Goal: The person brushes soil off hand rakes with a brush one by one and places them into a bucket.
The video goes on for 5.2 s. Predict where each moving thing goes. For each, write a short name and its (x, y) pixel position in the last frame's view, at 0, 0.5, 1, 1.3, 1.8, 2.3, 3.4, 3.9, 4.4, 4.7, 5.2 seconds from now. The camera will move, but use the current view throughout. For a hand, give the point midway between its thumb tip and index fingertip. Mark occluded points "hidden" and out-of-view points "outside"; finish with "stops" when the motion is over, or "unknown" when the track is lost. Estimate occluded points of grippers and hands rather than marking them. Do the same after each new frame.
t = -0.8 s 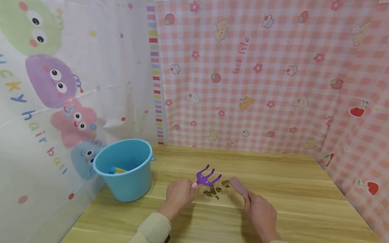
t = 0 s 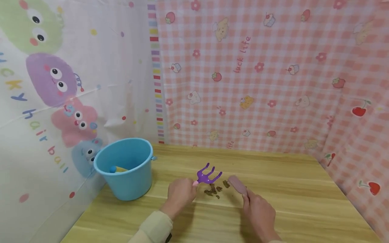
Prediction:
purple hand rake with pink handle: (202, 179) (204, 179) (202, 177) (207, 181) (199, 168) (164, 139) (123, 155) (129, 160) (131, 164) (133, 166) hidden
mauve cleaning brush: (241, 188) (235, 190) (240, 182) (227, 189) (256, 183) (267, 183) (264, 186) stops
left hand: (194, 185) (197, 186) (196, 184) (199, 186) (191, 176) (158, 148) (118, 157) (125, 159) (128, 161) stops
right hand: (242, 189) (237, 191) (239, 185) (230, 188) (255, 187) (267, 187) (264, 189) stops

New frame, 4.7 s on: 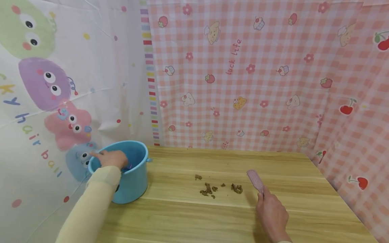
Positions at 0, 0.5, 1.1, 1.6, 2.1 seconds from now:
mauve cleaning brush: (258, 184) (257, 184) (238, 195) (231, 202) hidden
left hand: (126, 164) (125, 163) (137, 146) (168, 157) unknown
right hand: (258, 188) (257, 187) (241, 200) (234, 204) unknown

